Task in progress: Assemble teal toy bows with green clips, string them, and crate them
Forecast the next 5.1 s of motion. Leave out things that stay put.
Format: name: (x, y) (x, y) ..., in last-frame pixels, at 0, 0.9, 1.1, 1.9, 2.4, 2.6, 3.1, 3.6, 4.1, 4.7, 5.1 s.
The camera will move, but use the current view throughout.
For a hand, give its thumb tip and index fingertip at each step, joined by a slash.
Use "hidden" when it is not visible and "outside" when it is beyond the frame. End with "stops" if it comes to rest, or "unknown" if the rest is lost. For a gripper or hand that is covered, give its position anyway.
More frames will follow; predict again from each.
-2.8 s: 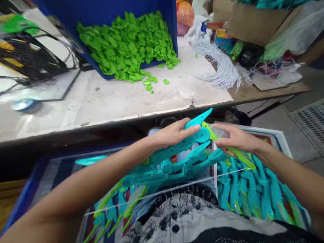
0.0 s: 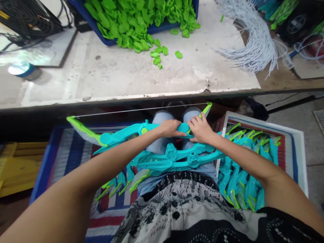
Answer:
teal toy bow with white string: (145, 130) (146, 130) (141, 133) (31, 191) (116, 179) (128, 163) (134, 163) (139, 164) (139, 164) hidden hidden
teal toy bow with green tips: (171, 153) (171, 153) (171, 153) (171, 153) (171, 153) (171, 153) (171, 153) (171, 153) (171, 153) (174, 123) (178, 122)
left hand: (186, 136)/(180, 128) (154, 138)/(155, 123) (149, 136)/(150, 126) (53, 182)/(49, 168) (121, 176)/(118, 175) (135, 161)/(132, 161) unknown
right hand: (189, 138)/(187, 123) (188, 134)/(184, 122) (184, 138)/(180, 125) (113, 156)/(94, 139) (156, 157)/(162, 155) (152, 147)/(163, 149) unknown

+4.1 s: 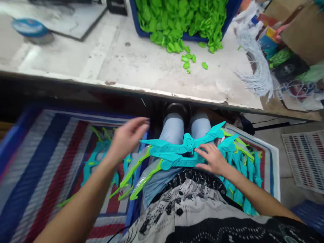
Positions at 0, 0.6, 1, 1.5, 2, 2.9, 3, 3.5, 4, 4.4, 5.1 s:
teal toy bow with green tips: (188, 143) (188, 125) (192, 125) (194, 126) (194, 126) (193, 125) (193, 125) (193, 125) (193, 125) (192, 126) (190, 127)
small green clip: (205, 65) (205, 65) (204, 67) (202, 124) (196, 128) (196, 127) (196, 127) hidden hidden hidden (194, 126)
left hand: (148, 128)/(148, 121) (193, 124)/(190, 117) (197, 120)/(195, 117) (199, 116)/(195, 122) (202, 123)/(195, 124) (199, 123)/(194, 122) (199, 123)/(195, 122) (198, 122)/(193, 122) (198, 122)/(194, 122) (198, 121)/(194, 122) (196, 121)/(193, 122)
right hand: (196, 162)/(195, 149) (200, 158)/(197, 148) (204, 67)/(205, 66) (203, 124)/(202, 128) (195, 128)/(196, 131) (192, 129)/(194, 122) (193, 127)/(194, 121) (193, 126)/(195, 121) (194, 125)/(195, 121) (194, 126)/(194, 122) (218, 71)/(217, 74)

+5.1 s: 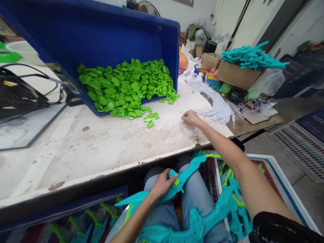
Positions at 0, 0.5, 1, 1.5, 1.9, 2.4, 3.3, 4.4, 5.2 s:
teal toy bow with green tips: (175, 182) (176, 182) (175, 182) (179, 182) (179, 178) (178, 178) (179, 190) (175, 191) (175, 191)
small green clip: (176, 182) (177, 182) (173, 174) hidden hidden hidden hidden (175, 189) (175, 189)
small green clip: (150, 125) (150, 125) (167, 137) (194, 185) (182, 185) (180, 185) (180, 196) hidden hidden
small green clip: hidden hidden (148, 120) (148, 120) (148, 120) (148, 120) (148, 120) (204, 230) (201, 227)
left hand: (177, 175)/(175, 174) (177, 174)/(174, 171) (180, 195)/(179, 177) (179, 184)/(176, 182) (179, 178)/(179, 176) (180, 179)/(175, 176) (184, 190)/(176, 185) (198, 211)/(198, 212) (200, 223)/(195, 207)
right hand: (181, 117)/(181, 119) (168, 115)/(164, 114) (166, 137)/(167, 139) (194, 182)/(190, 183) (180, 183)/(177, 185) (179, 181)/(177, 167) (150, 121)/(150, 119) (204, 234)/(205, 229) (201, 216)/(200, 206)

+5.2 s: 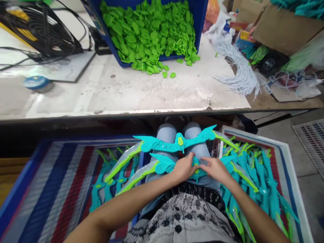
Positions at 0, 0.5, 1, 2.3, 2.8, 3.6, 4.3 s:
teal toy bow with green tips: (195, 167) (195, 168) (195, 157) (192, 163) (185, 162) (175, 162) (188, 163)
small green clip: (196, 169) (197, 166) hidden hidden hidden (176, 162) (187, 163)
small green clip: (173, 75) (169, 74) (206, 129) hidden (183, 159) hidden hidden
white bow string: hidden hidden hidden hidden hidden (247, 96) (257, 134)
left hand: (196, 166)/(195, 157) (194, 177)/(197, 160) (198, 157)/(193, 156) (200, 167)/(190, 164) (179, 167)/(188, 160) (171, 172)/(186, 168) (241, 166)/(235, 162)
right hand: (199, 162)/(199, 157) (167, 76)/(169, 73) (205, 132)/(205, 132) (192, 170)/(194, 155) (210, 155)/(204, 150) (247, 99)/(241, 98) (255, 155)/(252, 156)

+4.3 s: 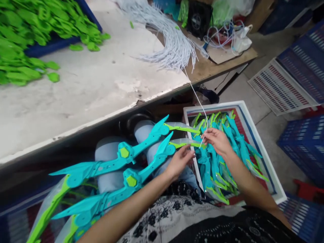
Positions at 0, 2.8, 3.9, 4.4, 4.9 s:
teal toy bow with green tips: (132, 182) (129, 178) (134, 189) stops
white bow string: (202, 109) (218, 179) stops
white bow string: hidden (186, 70) (194, 100) stops
left hand: (195, 150)/(194, 146) (149, 166)/(148, 151) (192, 134)/(194, 132) (193, 135)/(195, 132) (196, 133)/(196, 134)
right hand: (203, 134)/(204, 134) (184, 76)/(185, 75) (196, 129)/(196, 130) (196, 128)/(196, 130) (195, 131)/(194, 132)

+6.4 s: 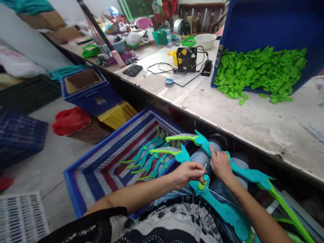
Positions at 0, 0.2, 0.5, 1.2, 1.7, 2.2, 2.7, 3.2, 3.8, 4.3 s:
teal toy bow with green tips: (225, 161) (232, 167) (240, 169) (238, 167) (239, 168) (237, 170) (234, 167) (227, 164) (231, 166) (232, 163)
white bow string: (223, 198) (231, 190) (226, 170) (224, 165) (224, 167) (224, 168) (213, 171) (209, 168) (209, 163) (218, 173)
left hand: (205, 172)/(204, 173) (202, 157)/(201, 161) (190, 131)/(189, 133) (190, 126)/(190, 129) (189, 126)/(188, 128) (192, 127)/(186, 122) (187, 132)/(187, 131) (187, 134)/(187, 132) (185, 133)/(187, 132) (184, 125)/(182, 127)
right hand: (213, 158)/(209, 146) (219, 159)/(213, 148) (223, 160)/(216, 150) (223, 160)/(217, 149) (223, 160)/(217, 149) (222, 161)/(216, 150) (200, 136)/(197, 131) (185, 130)/(186, 132) (200, 108)/(199, 111) (184, 130)/(184, 131)

